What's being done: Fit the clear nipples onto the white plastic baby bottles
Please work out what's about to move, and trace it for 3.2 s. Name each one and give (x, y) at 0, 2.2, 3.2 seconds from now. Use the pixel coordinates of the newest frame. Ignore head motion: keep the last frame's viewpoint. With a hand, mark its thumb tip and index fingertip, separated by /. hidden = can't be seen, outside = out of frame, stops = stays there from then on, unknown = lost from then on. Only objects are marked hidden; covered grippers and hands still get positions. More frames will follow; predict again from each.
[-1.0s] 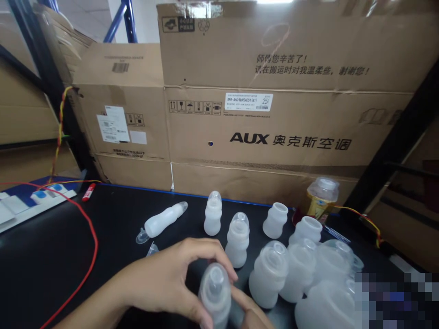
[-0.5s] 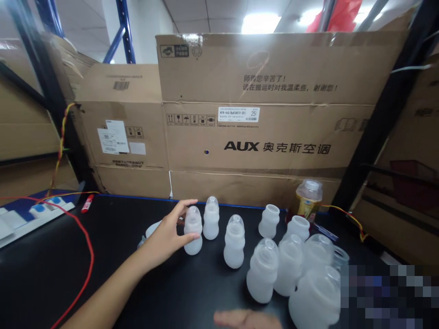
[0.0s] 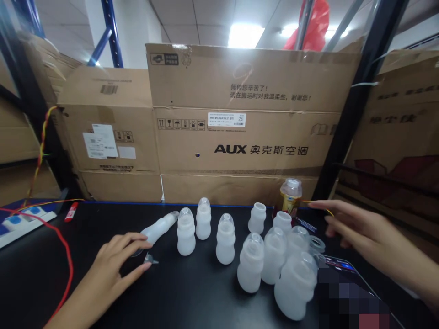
white plastic baby bottle: (282, 224) (213, 301) (216, 312)
clear bottle nipple: (150, 260) (193, 273) (213, 283)
left hand: (149, 258)/(151, 247) (201, 280)/(201, 269) (219, 283)/(224, 276)
right hand: (313, 213)/(301, 210) (210, 311)/(229, 264) (208, 316)/(214, 282)

